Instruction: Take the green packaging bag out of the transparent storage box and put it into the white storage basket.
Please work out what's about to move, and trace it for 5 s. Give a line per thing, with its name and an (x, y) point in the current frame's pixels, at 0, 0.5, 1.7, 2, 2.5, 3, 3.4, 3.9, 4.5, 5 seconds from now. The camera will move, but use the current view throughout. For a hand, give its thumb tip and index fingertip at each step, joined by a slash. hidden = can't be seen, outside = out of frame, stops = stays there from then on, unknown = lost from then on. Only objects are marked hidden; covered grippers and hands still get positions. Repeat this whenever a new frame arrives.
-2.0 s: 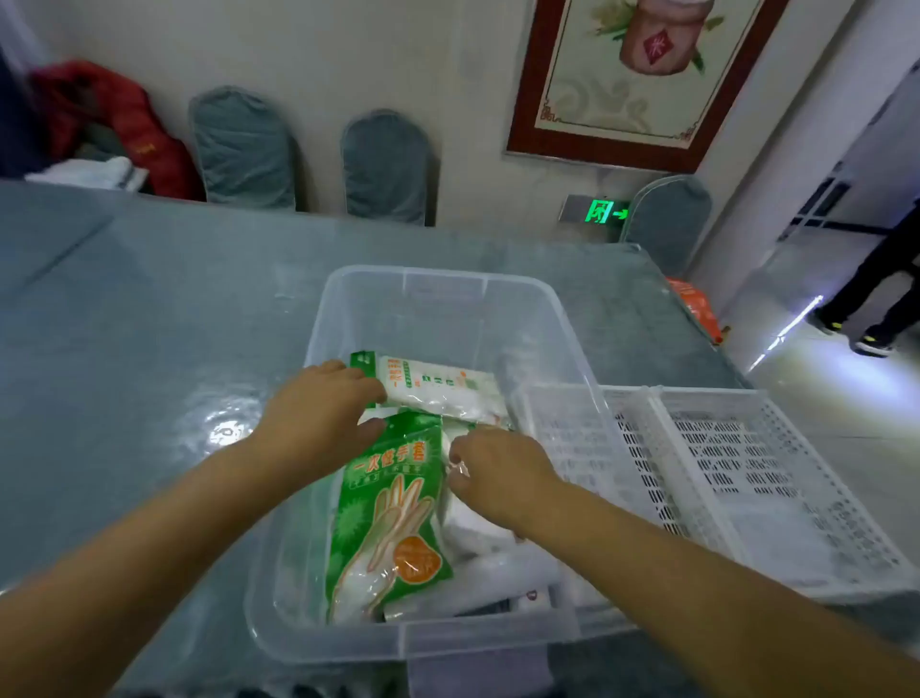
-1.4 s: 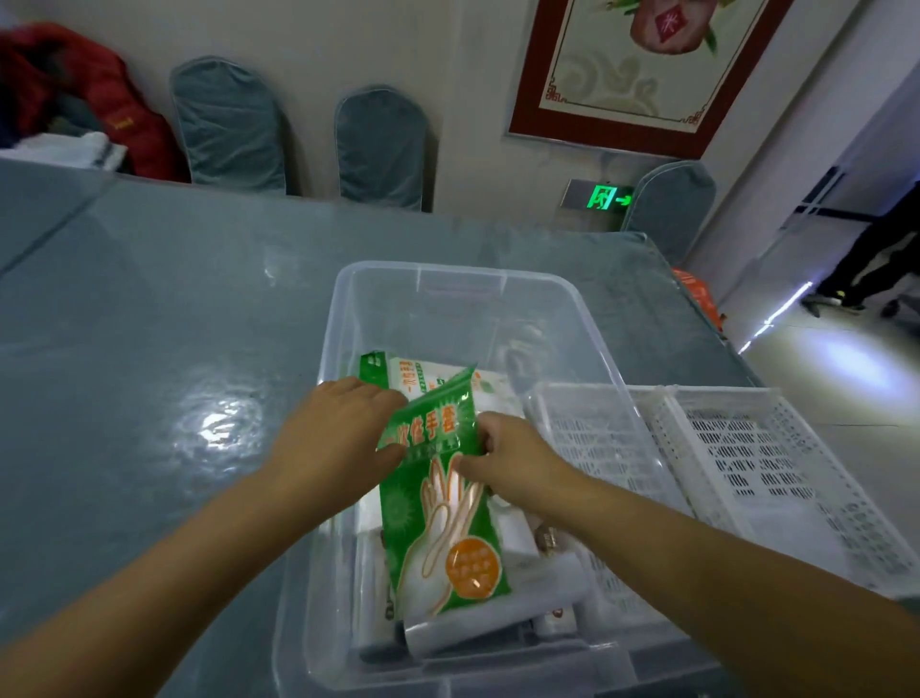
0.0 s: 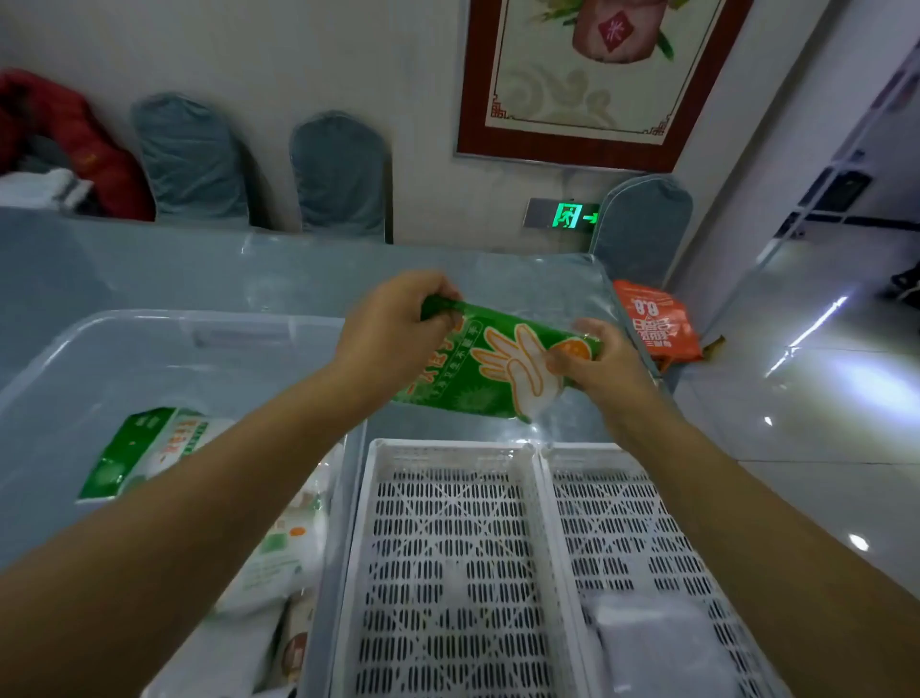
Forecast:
green disposable glove packet: (486, 363) (463, 474) (449, 461) stops
green disposable glove packet: (161, 446) (161, 446) (248, 456) (260, 427) (276, 367) (461, 373) (448, 478) (439, 503) (463, 455) (463, 455)
green disposable glove packet: (276, 554) (276, 554) (276, 554) (276, 554) (276, 554) (276, 554) (276, 554) (276, 554) (272, 503) (301, 292)
left hand: (454, 312)/(461, 310) (402, 406)/(422, 394) (165, 495)/(198, 443) (160, 420)/(170, 415) (167, 323)/(192, 311) (500, 309)/(502, 303) (371, 424)/(362, 336) (343, 394)/(324, 349) (253, 480)/(240, 472) (244, 261)/(223, 236)
right hand: (539, 360)/(561, 328) (512, 461)/(513, 450) (419, 409)/(412, 405) (400, 407)/(387, 407) (304, 384)/(312, 344) (491, 383)/(492, 369) (502, 486)/(510, 475) (473, 458)/(465, 432) (474, 477)/(482, 444) (458, 387)/(458, 321)

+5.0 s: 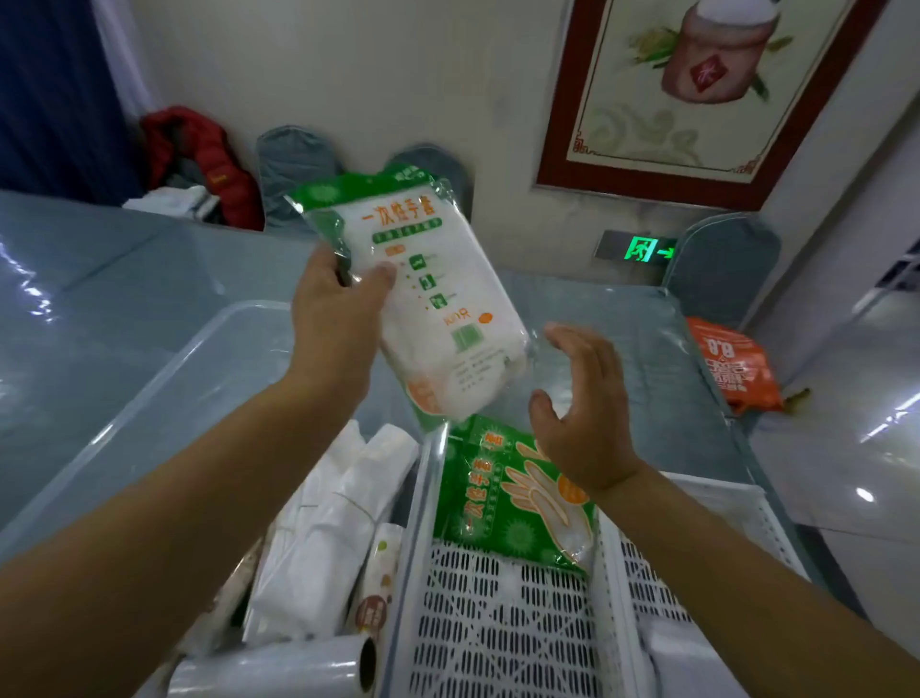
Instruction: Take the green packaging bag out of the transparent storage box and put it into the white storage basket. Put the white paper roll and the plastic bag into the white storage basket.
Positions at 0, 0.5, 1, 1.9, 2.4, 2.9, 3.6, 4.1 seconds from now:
green disposable glove packet: (424, 295) (547, 410) (544, 527) (508, 522) (524, 542) stops
banded bundle of white plastic bags: (342, 518) (342, 518) (342, 518) (342, 518) (342, 518) (321, 522) (284, 401) (771, 506)
left hand: (392, 266)/(381, 246) (527, 384)/(515, 382) (520, 438)/(527, 429) (481, 440)/(484, 429) (293, 486)/(298, 469) (345, 527)/(324, 520) (261, 438)/(281, 401) (598, 410)/(608, 389)
right hand: (542, 389)/(549, 330) (582, 492)/(602, 453) (606, 521)/(607, 530) (520, 590)/(504, 528) (517, 564)/(507, 513) (491, 482)/(488, 453) (385, 387)/(389, 357) (797, 544)/(834, 543)

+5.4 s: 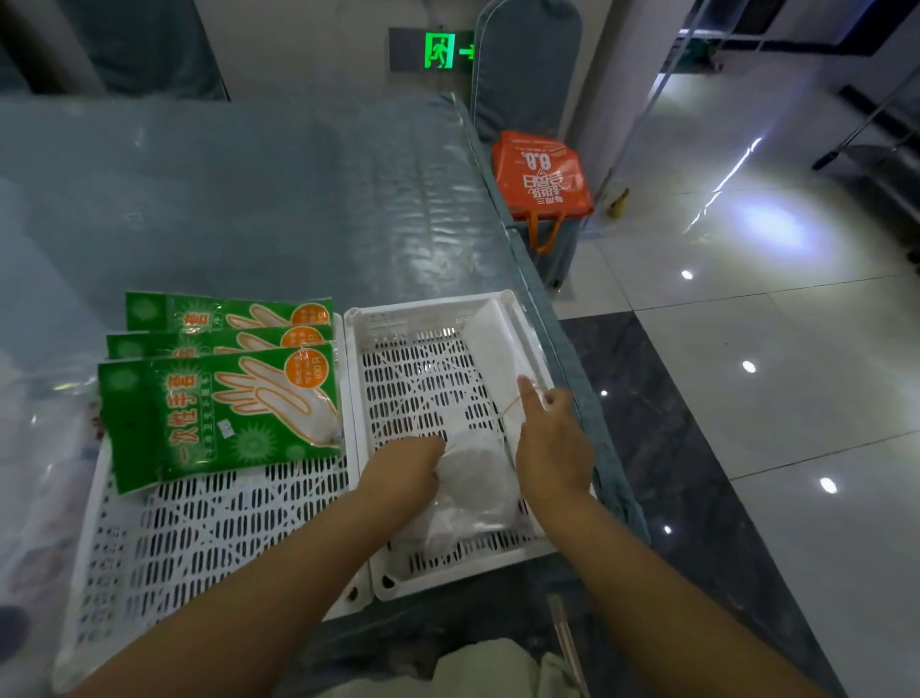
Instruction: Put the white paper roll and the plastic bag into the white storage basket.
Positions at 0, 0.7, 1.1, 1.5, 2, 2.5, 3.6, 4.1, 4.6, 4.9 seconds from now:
green disposable glove packet: (230, 314) (230, 314) (230, 314) (183, 315) (163, 323) (215, 324) stops
banded bundle of white plastic bags: (510, 381) (505, 336) stops
loose translucent plastic gloves: (467, 489) (268, 406) (229, 375) (225, 376) (226, 379) (227, 378) (217, 366) stops
banded bundle of white plastic bags: outside outside outside outside outside outside outside outside (18, 448) (36, 445)
left hand: (430, 465)/(435, 470) (234, 372)/(225, 366) (232, 425)/(208, 371) (247, 476)/(230, 394) (257, 477)/(235, 402) (257, 474)/(236, 399) outside outside outside outside
right hand: (529, 437)/(530, 376) (307, 366)/(328, 378) (252, 346)/(262, 340) (219, 315)/(236, 316) (213, 329)/(218, 331) (201, 286)/(202, 290) outside outside outside outside

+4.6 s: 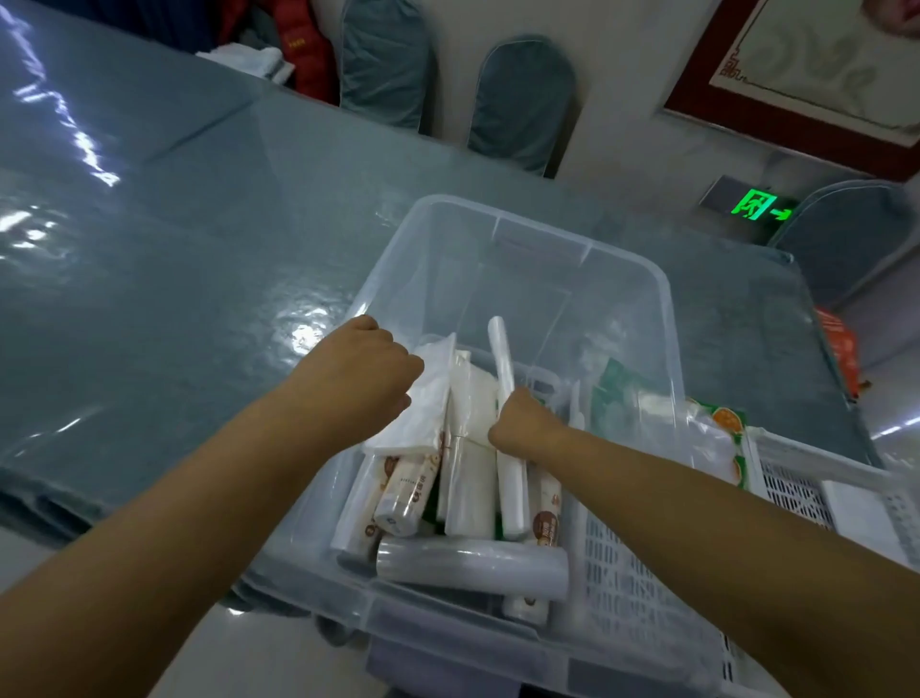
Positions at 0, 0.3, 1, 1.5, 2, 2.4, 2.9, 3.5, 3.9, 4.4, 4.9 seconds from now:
banded bundle of white plastic bags: (507, 425) (525, 430) (808, 410) outside (902, 605) outside (891, 535) stops
folded white plastic bags: (420, 403) (420, 403) (420, 403) (420, 403) (420, 403) (420, 403) (420, 403) (420, 397) (417, 380) (500, 317) (573, 334)
left hand: (406, 385)/(398, 380) (409, 383)/(398, 379) (790, 369)/(748, 321) outside/(885, 510) (917, 579)/(879, 545) (889, 528)/(864, 489) (507, 389)/(505, 372) (414, 381)/(423, 367) (396, 381)/(410, 334) (494, 297)/(500, 281) (515, 331)/(508, 346)
right hand: (491, 434)/(513, 401) (513, 423)/(526, 402) (793, 403)/(800, 372) outside (901, 622)/(911, 593) (908, 561)/(909, 540) (698, 386)/(686, 383) (436, 438)/(404, 406) (438, 380)/(430, 379) (541, 298)/(544, 296) (593, 349)/(594, 352)

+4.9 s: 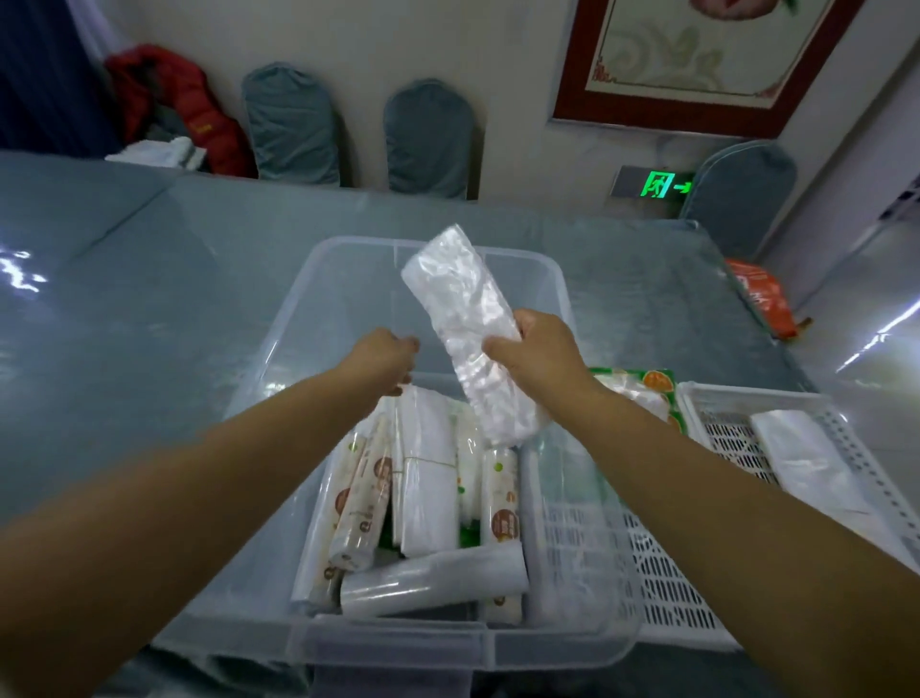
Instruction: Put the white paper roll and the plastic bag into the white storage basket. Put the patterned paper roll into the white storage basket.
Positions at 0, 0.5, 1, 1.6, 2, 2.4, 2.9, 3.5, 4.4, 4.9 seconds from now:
folded white plastic bags: (471, 334) (512, 297) (509, 297) (516, 296) (705, 335) (841, 468) (784, 515) (793, 523) (794, 543) (794, 543)
banded bundle of white plastic bags: (427, 468) (435, 470) (450, 466) (498, 300) (706, 344) (848, 480) (788, 526) (800, 533) (800, 551) (800, 551)
left hand: (420, 343)/(416, 359) (438, 430)/(401, 412) (460, 450)/(447, 440) (490, 274)/(492, 274) (661, 260)/(711, 286) (822, 354)/(786, 363) (759, 494)/(731, 452) (844, 564)/(835, 517) (877, 480)/(858, 433) (432, 386)/(428, 366)
right hand: (486, 342)/(488, 345) (527, 309)/(533, 328) (524, 306)/(530, 324) (542, 297)/(547, 297) (714, 334)/(719, 323) (845, 465)/(851, 467) (789, 516)/(795, 519) (823, 517)/(813, 482) (825, 445)/(808, 436) (535, 344)/(515, 348)

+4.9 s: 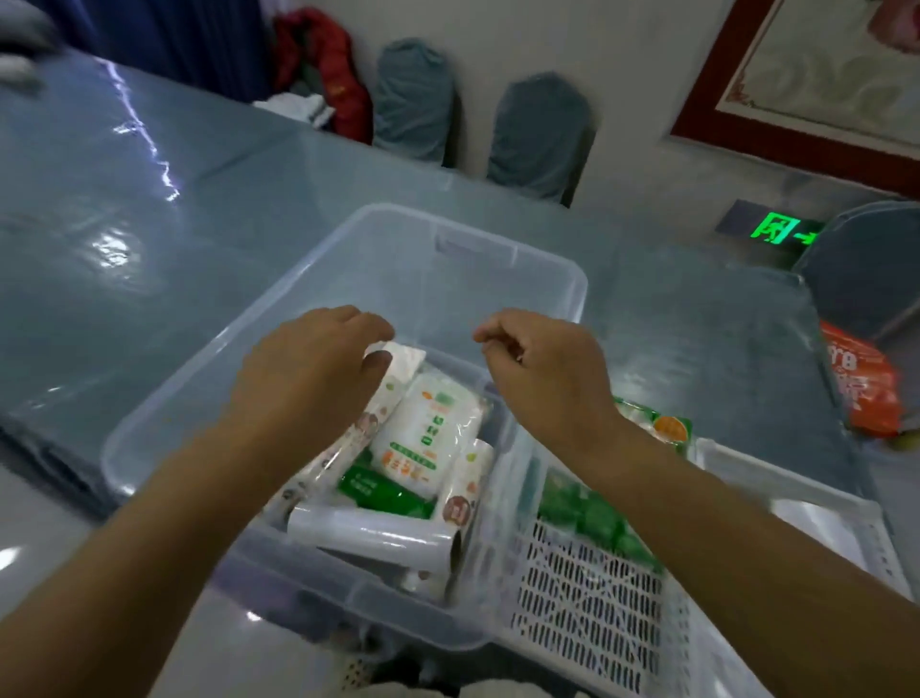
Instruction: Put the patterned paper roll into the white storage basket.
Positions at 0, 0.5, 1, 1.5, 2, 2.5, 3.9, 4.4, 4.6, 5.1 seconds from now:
patterned roll with bear label: (352, 439) (341, 448) (352, 429) (498, 354) (650, 528) (562, 619) (573, 618) stops
plain white cling film roll: (374, 537) (374, 537) (374, 537) (374, 537) (374, 537) (370, 538) (650, 488) (569, 567) (568, 569) (588, 578)
patterned roll with bear label: (457, 507) (457, 507) (457, 507) (457, 507) (457, 507) (457, 507) (457, 507) (449, 520) (447, 520) (471, 420)
left hand: (381, 347)/(390, 330) (270, 355)/(297, 349) (275, 350)/(290, 361) (398, 430)/(396, 406) (455, 515)/(469, 486) (390, 561)/(425, 525) (505, 392)/(519, 354) (486, 469)/(479, 445) (490, 465)/(480, 440) (504, 349)/(505, 338)
right hand: (494, 336)/(474, 335) (383, 418)/(353, 385) (393, 407)/(382, 379) (550, 388)/(556, 365) (668, 580)/(685, 555) (597, 643)/(592, 600) (679, 570)/(676, 508) (621, 602)/(612, 551) (626, 589)/(602, 549) (634, 505)/(612, 474)

